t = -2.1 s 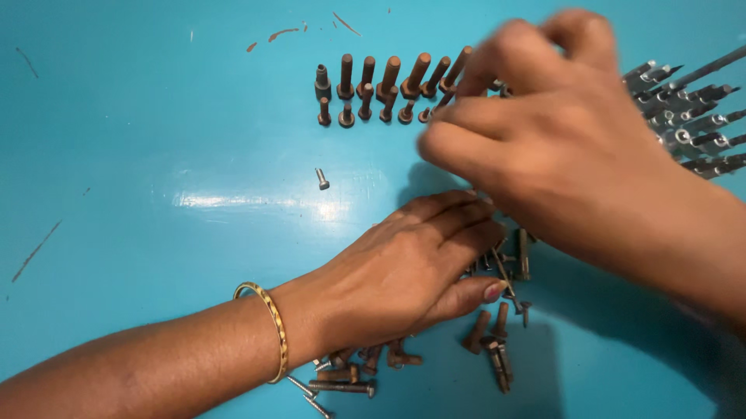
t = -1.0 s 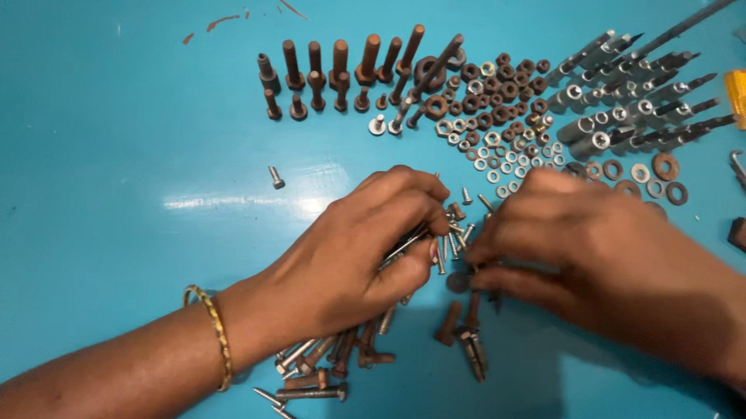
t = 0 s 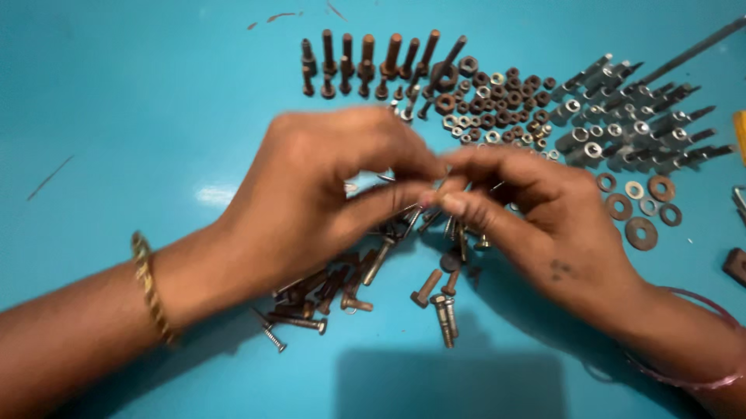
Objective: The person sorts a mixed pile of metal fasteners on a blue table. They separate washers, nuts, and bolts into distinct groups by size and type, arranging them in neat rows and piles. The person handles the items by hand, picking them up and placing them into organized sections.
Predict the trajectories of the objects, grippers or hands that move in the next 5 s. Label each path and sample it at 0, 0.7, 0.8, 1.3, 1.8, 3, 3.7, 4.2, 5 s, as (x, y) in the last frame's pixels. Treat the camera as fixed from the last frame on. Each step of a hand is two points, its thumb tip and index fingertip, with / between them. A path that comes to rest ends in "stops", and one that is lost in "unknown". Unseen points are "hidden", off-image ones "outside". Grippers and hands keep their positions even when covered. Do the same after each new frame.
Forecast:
slim silver bolt: hidden (281, 292) (281, 292) (281, 292) (281, 292) (281, 292) (281, 292) (281, 292) (292, 261)
small brass bolt: (441, 186) (398, 132) (392, 125) (367, 93) (290, 141) hidden hidden hidden hidden
left hand: (428, 200)/(432, 170) (367, 97)/(366, 77) (366, 97)/(363, 75) (367, 96)/(363, 73) (283, 140)/(286, 126) (271, 185)/(268, 175) (296, 309)/(305, 287) (330, 119)/(338, 92) (257, 302)/(242, 301)
right hand: (457, 207)/(446, 172) (468, 241)/(475, 225) (468, 242)/(477, 226) (467, 247)/(472, 228) (470, 243)/(474, 225) (458, 248)/(457, 230) (465, 240)/(462, 225) (463, 243)/(460, 227) (456, 244)/(456, 225)

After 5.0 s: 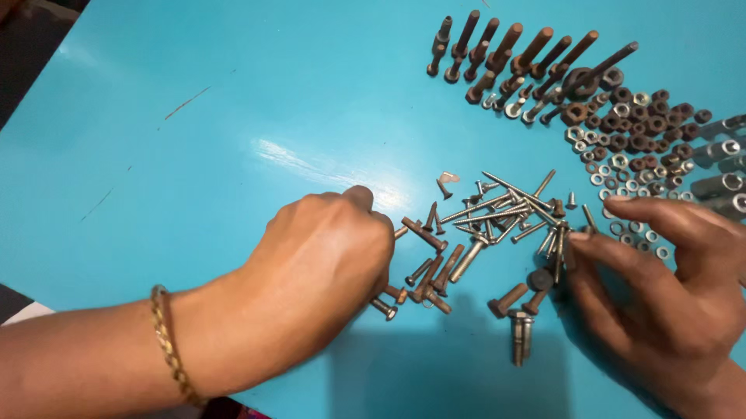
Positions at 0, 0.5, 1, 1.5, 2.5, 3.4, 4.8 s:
slim silver bolt: (397, 234) (414, 160) (432, 80) (441, 73) (406, 58) (420, 60) (420, 60)
left hand: (360, 264)/(348, 259) (369, 244)/(378, 231) (438, 104)/(432, 90) (444, 92)/(435, 72) (410, 67)/(402, 50) (421, 133)/(404, 131) (417, 77)/(433, 63)
right hand: (574, 259)/(586, 238) (571, 253)/(579, 237) (566, 261)/(574, 240) (565, 271)/(572, 247) (561, 270)/(570, 245) (562, 268)/(571, 243) (559, 262)/(568, 237)

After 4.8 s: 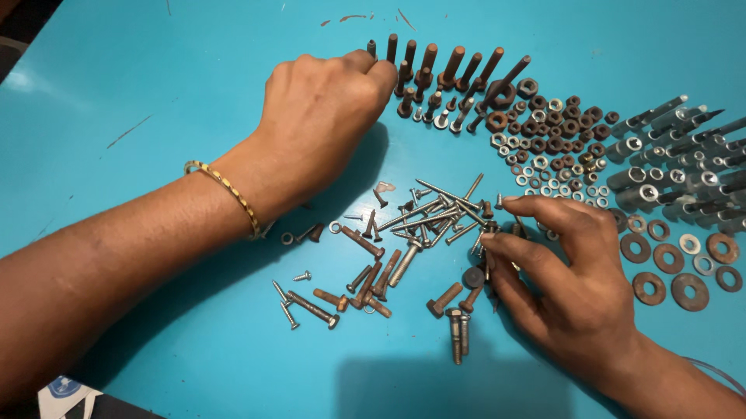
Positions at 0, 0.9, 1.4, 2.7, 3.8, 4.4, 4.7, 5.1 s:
long rusty round-head bolt: (361, 241) (361, 241) (361, 241) (361, 241) (365, 182) (376, 79) stops
stubby rusty bolt: (316, 233) hidden hidden (386, 96) (362, 86) stops
left hand: (356, 98)/(368, 86) (384, 163)/(387, 147) (306, 239)/(309, 232) (320, 82)/(298, 13) (307, 96)/(297, 44) (315, 99)/(300, 47) (313, 99)/(301, 45) (310, 95)/(303, 42)
right hand: (493, 261)/(494, 237) (501, 263)/(499, 238) (504, 259)/(503, 234) (411, 109)/(413, 101) (415, 189)/(428, 173) (415, 89)/(409, 80) (407, 93)/(404, 85) (397, 322)/(388, 307)

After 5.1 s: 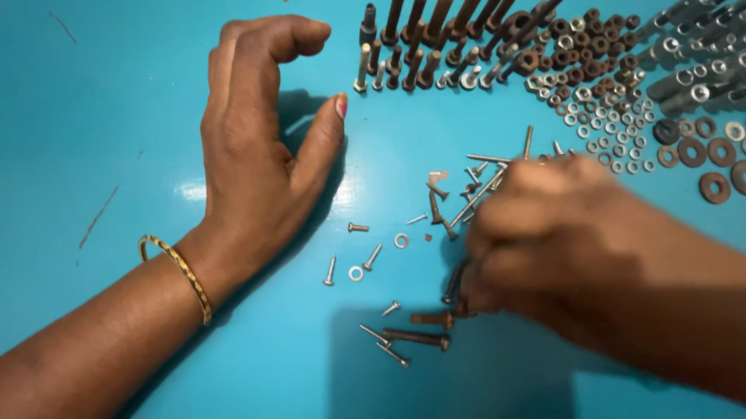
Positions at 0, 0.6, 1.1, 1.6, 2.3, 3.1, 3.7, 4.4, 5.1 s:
long dark hex bolt: (416, 338) (397, 291) (397, 113) (363, 101) (362, 165) (337, 104) (343, 101) (350, 93) (350, 93)
orange rusty hex bolt: (432, 319) hidden hidden hidden (373, 111) (370, 101) (364, 115) (374, 108) (374, 108)
small dark bolt: (452, 285) (452, 285) (452, 285) (452, 285) (452, 285) (452, 285) (452, 285) (452, 285) (431, 185)
long rusty hex bolt: (457, 294) (457, 294) (457, 294) (457, 294) (457, 294) (457, 294) (457, 294) (457, 294) (414, 204)
left hand: (325, 109)/(313, 52) (335, 117)/(320, 67) (328, 114)/(318, 60) (323, 113)/(309, 54) (343, 164)/(361, 132) (333, 117)/(327, 105) (335, 119)/(330, 99) (329, 114)/(317, 88) (426, 331)/(443, 310)
right hand: (496, 318)/(481, 306) (426, 313)/(417, 293) (404, 131)/(391, 100) (365, 107)/(352, 82) (379, 102)/(374, 85) (373, 92)/(377, 79) (363, 108)/(371, 98) (432, 207)/(422, 186) (487, 272)/(471, 262)

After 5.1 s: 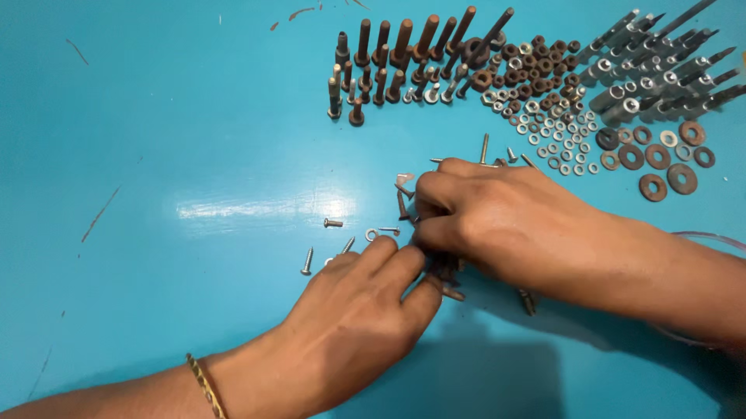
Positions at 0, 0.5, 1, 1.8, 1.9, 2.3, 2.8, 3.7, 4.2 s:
small dark bolt: (394, 170) (388, 114) (366, 101) stops
long rusty hex bolt: (378, 195) (346, 119) (323, 89) (382, 84) (381, 83) (372, 92) (390, 91) stops
rusty hex bolt: (443, 260) (443, 260) (443, 260) (443, 260) (443, 260) (443, 260) (447, 260) (454, 259) (430, 107)
short rusty hex bolt: (450, 291) (450, 291) (450, 291) (450, 291) (450, 291) (450, 291) (450, 291) (428, 251) (395, 182)
left hand: (405, 315)/(420, 294) (323, 145)/(326, 114) (308, 123)/(298, 107) (338, 152)/(333, 115) (330, 143)/(321, 100) (344, 150)/(342, 114) (406, 251)/(415, 231) (413, 268)/(412, 251) (373, 193)/(380, 174)
right hand: (461, 257)/(446, 248) (419, 118)/(404, 103) (385, 88)/(386, 85) (413, 78)/(414, 53) (412, 87)/(413, 67) (392, 87)/(387, 76) (503, 287)/(452, 262) (493, 269)/(469, 254) (460, 108)/(437, 89)

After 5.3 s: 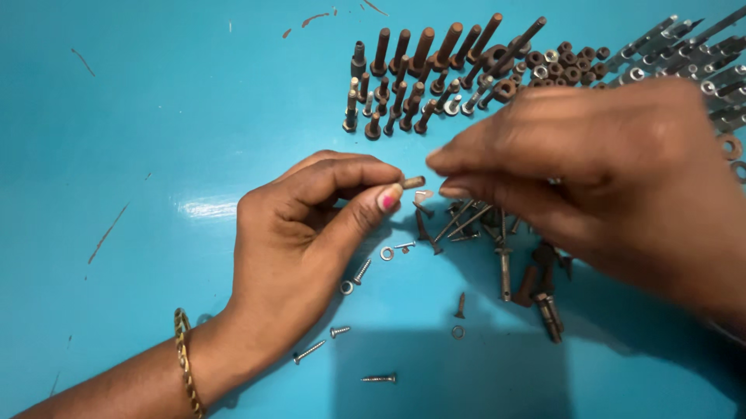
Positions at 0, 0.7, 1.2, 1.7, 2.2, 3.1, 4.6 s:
short rusty hex bolt: (410, 183) (470, 126) (446, 119) (441, 115) stops
large silver hex bolt: (505, 275) (505, 275) (505, 275) (505, 275) (490, 213) (466, 116) (462, 120)
stout rusty hex bolt: (526, 286) (526, 286) (526, 286) (526, 286) (526, 286) (526, 286) (492, 122)
left hand: (393, 196)/(397, 178) (364, 160)/(364, 127) (366, 161)/(364, 134) (388, 201)/(389, 173) (385, 199)/(383, 172) (393, 197)/(390, 169) (389, 212)/(386, 179)
right hand: (459, 195)/(452, 160) (514, 137)/(493, 116) (492, 127)/(472, 109) (548, 267)/(513, 254) (529, 224)/(507, 175) (501, 123)/(492, 110) (486, 132)/(489, 114)

